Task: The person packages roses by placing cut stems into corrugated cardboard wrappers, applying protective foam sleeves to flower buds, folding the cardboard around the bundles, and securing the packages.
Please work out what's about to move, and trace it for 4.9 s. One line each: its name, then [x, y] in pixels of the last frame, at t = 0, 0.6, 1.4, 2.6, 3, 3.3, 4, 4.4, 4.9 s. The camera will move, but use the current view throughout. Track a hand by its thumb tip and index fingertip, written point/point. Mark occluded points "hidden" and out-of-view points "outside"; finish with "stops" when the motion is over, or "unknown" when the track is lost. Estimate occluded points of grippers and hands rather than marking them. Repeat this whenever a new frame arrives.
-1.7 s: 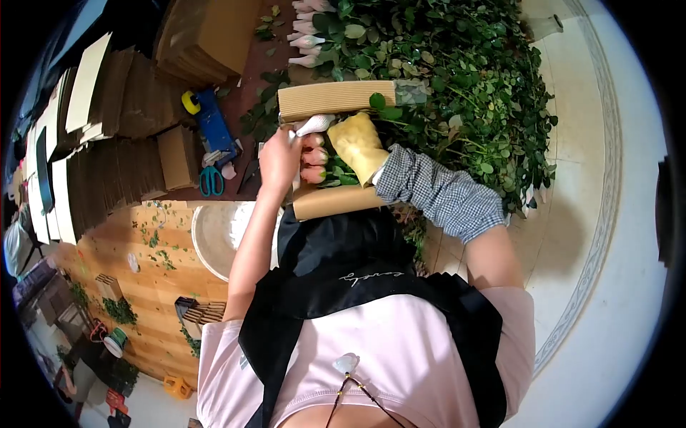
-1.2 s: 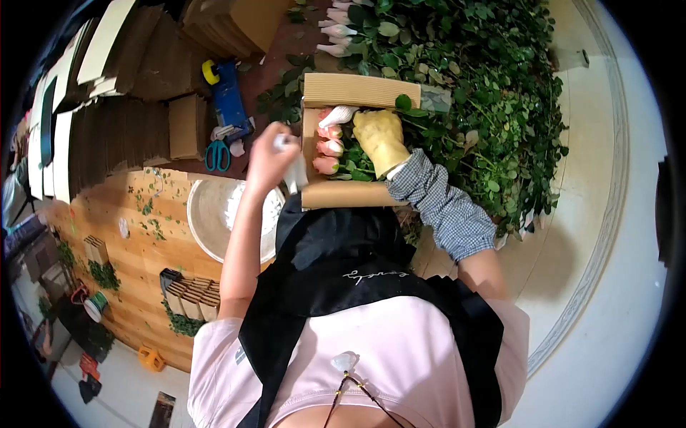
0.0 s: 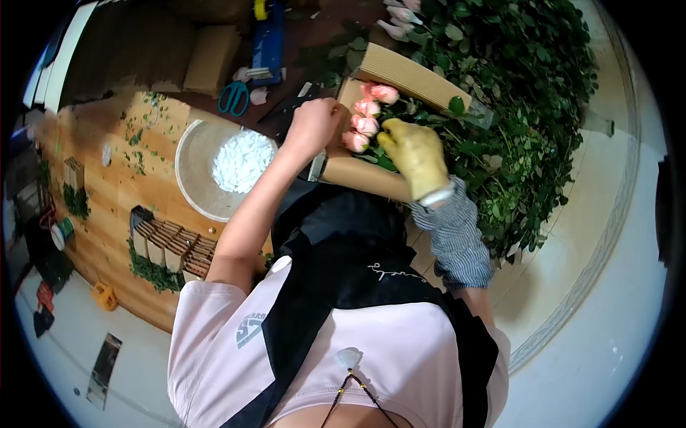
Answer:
corrugated cardboard sheet: hidden hidden hidden hidden hidden hidden [384, 133] [385, 161] [382, 174]
small cardboard insert: hidden hidden hidden hidden hidden hidden [217, 46] [213, 52] [347, 122]
left hand: [340, 112]/[337, 109] [337, 134]/[338, 119] [365, 149]/[362, 134] [364, 114]/[357, 95] [361, 110]/[355, 93] [361, 112]/[356, 93] [225, 62]/[232, 66] [218, 75]/[196, 60] [339, 120]/[344, 112]
right hand: [379, 134]/[390, 132] [363, 153]/[380, 135] [385, 124]/[396, 112] [384, 116]/[385, 91] [384, 124]/[385, 100] [391, 209]/[392, 196] [381, 135]/[383, 95] [401, 138]/[385, 103] [386, 140]/[385, 98]

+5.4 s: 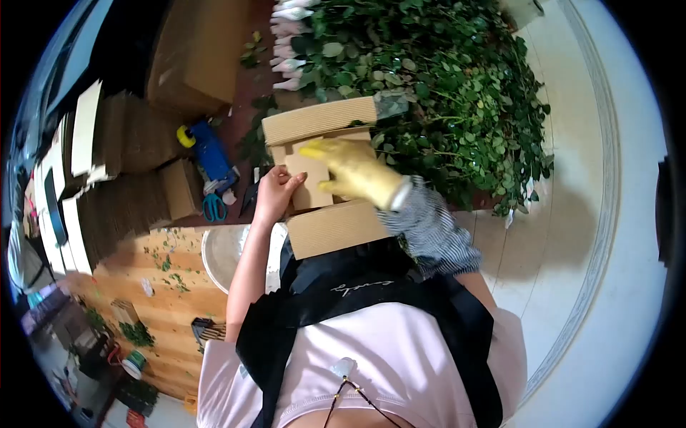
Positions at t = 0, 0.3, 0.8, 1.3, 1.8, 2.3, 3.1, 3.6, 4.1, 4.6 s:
corrugated cardboard sheet: [338, 209] [335, 210] [360, 163] stops
small cardboard insert: [307, 177] [300, 172] [315, 167] [313, 166] [314, 164] [313, 161] [308, 158] stops
pink rose stem: hidden hidden hidden [401, 76] [405, 59] [408, 153] [380, 190] [381, 192] [381, 182] hidden
pink rose stem: hidden hidden hidden hidden hidden hidden [389, 53] [435, 56] [444, 81] [376, 182]
white foam sleeve: hidden hidden hidden hidden [311, 64] [290, 175] [318, 203] [318, 203] [322, 194] hidden
white foam sleeve: hidden hidden hidden hidden hidden hidden hidden [345, 63] [354, 51] [300, 194]
left hand: [303, 175]/[293, 178] [323, 206]/[307, 183] [323, 222]/[317, 188] [326, 224]/[320, 193] [329, 222]/[321, 194] [314, 189]/[309, 183] [326, 211]/[324, 194] [324, 211]/[321, 195] [322, 189]/[317, 188] [311, 171]/[308, 173]
right hand: [320, 180]/[305, 150] [314, 172]/[306, 155] [406, 151]/[407, 158] [400, 90]/[402, 80] [422, 62]/[412, 52] [447, 147]/[433, 137] [415, 63]/[413, 54] [501, 63]/[496, 49] [503, 112]/[503, 102] [436, 190]/[432, 178]

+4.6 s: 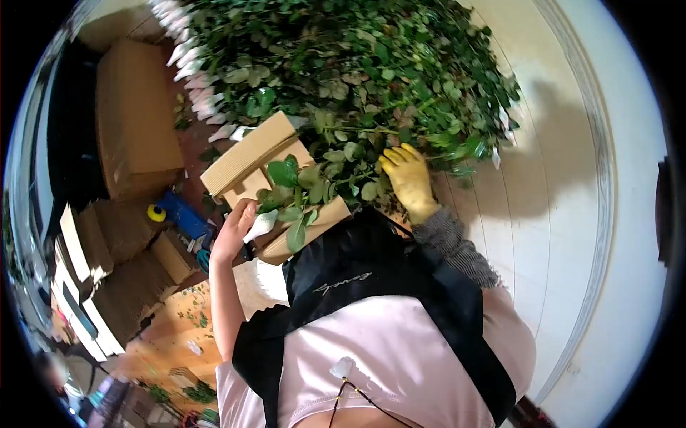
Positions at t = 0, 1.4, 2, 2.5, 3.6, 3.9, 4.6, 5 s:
pink rose stem: [327, 184] [309, 162] [315, 159] [320, 164] [304, 184] [314, 190] [312, 190] [304, 182]
pink rose stem: hidden hidden hidden hidden [310, 151] [309, 170] [308, 168] [301, 165]
white foam sleeve: [262, 225] [248, 188] [256, 197] [258, 202] hidden hidden hidden hidden
left hand: [255, 204]/[259, 204] [270, 234]/[264, 207] [271, 221]/[259, 208] stops
right hand: [390, 166]/[382, 156] [354, 143]/[346, 140] [357, 150]/[336, 142] [343, 62]/[339, 53] [413, 109]/[409, 113] [380, 108]/[365, 91] [334, 104]/[329, 85] [350, 78]/[350, 77]

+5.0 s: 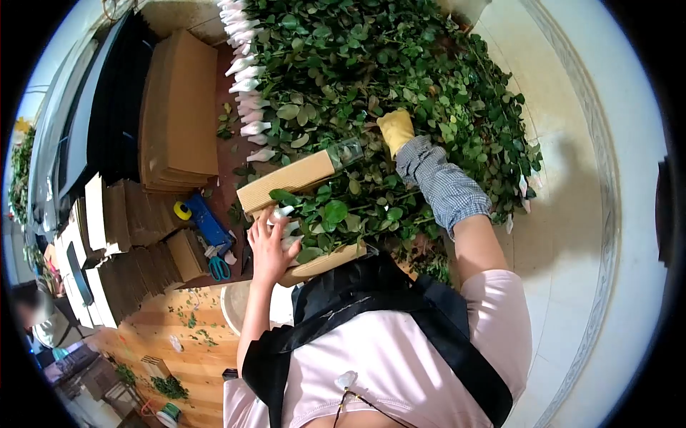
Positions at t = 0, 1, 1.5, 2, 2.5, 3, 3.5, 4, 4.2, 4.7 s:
leafy rose with sleeved bud: hidden hidden hidden [319, 123] [558, 119] [579, 147] hidden hidden hidden hidden
leafy rose with sleeved bud: hidden hidden hidden hidden hidden hidden hidden [318, 94] [313, 89] [469, 113]
right hand: [390, 129]/[389, 128] [346, 92]/[346, 88] [324, 50]/[316, 38] [340, 104]/[335, 94] [508, 79]/[512, 63] [580, 122]/[576, 109] [352, 33]/[352, 20] [349, 100]/[342, 96] [340, 85]/[335, 82] [526, 96]/[512, 70]

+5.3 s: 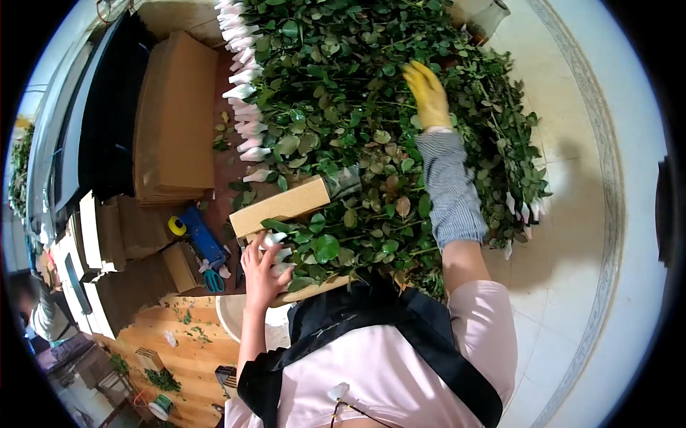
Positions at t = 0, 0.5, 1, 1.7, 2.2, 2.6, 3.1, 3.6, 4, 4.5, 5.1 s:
leafy roses with sleeved buds: hidden [337, 95] [320, 86] [330, 134] [326, 134] [328, 142] hidden hidden hidden hidden hidden
pair of pink rose stems: hidden hidden hidden hidden [327, 126] [340, 77] [330, 155] [321, 235] stops
leafy rose with sleeved bud: hidden hidden hidden hidden hidden hidden hidden hidden [417, 210] [489, 140] hidden
white foam sleeve: hidden hidden hidden hidden hidden hidden [258, 171] [260, 236] [260, 234] [259, 233] [265, 233]
right hand: [416, 72]/[412, 64] [385, 111]/[385, 99] [417, 66]/[416, 58] [347, 133]/[342, 116] [358, 120]/[352, 111] [379, 97]/[373, 83] [378, 171]/[354, 154] [352, 229]/[343, 216] [438, 233]/[440, 215] [540, 200]/[542, 181] [366, 201]/[368, 186]

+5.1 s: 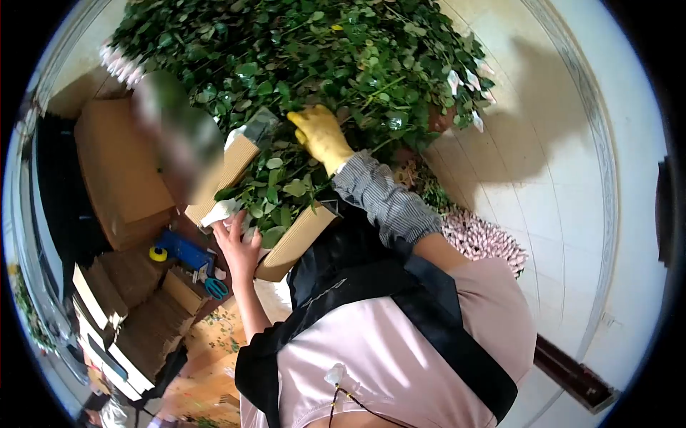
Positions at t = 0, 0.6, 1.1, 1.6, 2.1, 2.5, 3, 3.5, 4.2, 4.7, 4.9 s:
pink rose stem: hidden hidden [271, 232] [271, 233] [270, 235] [270, 235] [270, 235] [270, 235] [270, 235] [261, 239] [263, 244]
pink rose stem: hidden hidden [253, 222] [270, 215] [259, 223] [259, 223] [259, 223] [259, 223] [259, 223] [253, 225] [256, 231]
pink rose stem: hidden hidden [239, 215] [239, 215] [253, 204] [247, 211] stops
pair of pink rose stems: [268, 187] [254, 181] [254, 181] [254, 181] [254, 181] [254, 181] [247, 179] [249, 182] [235, 193] stops
white foam sleeve: hidden [262, 242] [209, 284] hidden hidden hidden hidden hidden hidden hidden hidden
white foam sleeve: hidden [234, 225] [234, 225] [234, 225] [235, 223] [204, 260] hidden hidden hidden hidden hidden
white foam sleeve: [221, 211] [218, 214] [218, 214] [218, 214] [218, 214] [218, 214] [221, 210] [228, 259] hidden hidden hidden
left hand: [255, 232]/[241, 212] [254, 251]/[249, 258] [197, 292]/[201, 287] [242, 241]/[248, 249] [233, 233]/[226, 239] [188, 266]/[192, 264] [221, 221]/[223, 228] [203, 250]/[209, 257] [244, 319]/[234, 326] [240, 245]/[241, 245] [239, 248]/[241, 245]
right hand: [297, 134]/[291, 120] [277, 225]/[280, 219] [270, 239]/[260, 231] [271, 212]/[275, 211] [256, 213]/[257, 203] [253, 215]/[250, 205] [252, 193]/[260, 194] [252, 193]/[258, 194] [248, 204]/[243, 197] [270, 236]/[257, 221] [269, 237]/[261, 220]

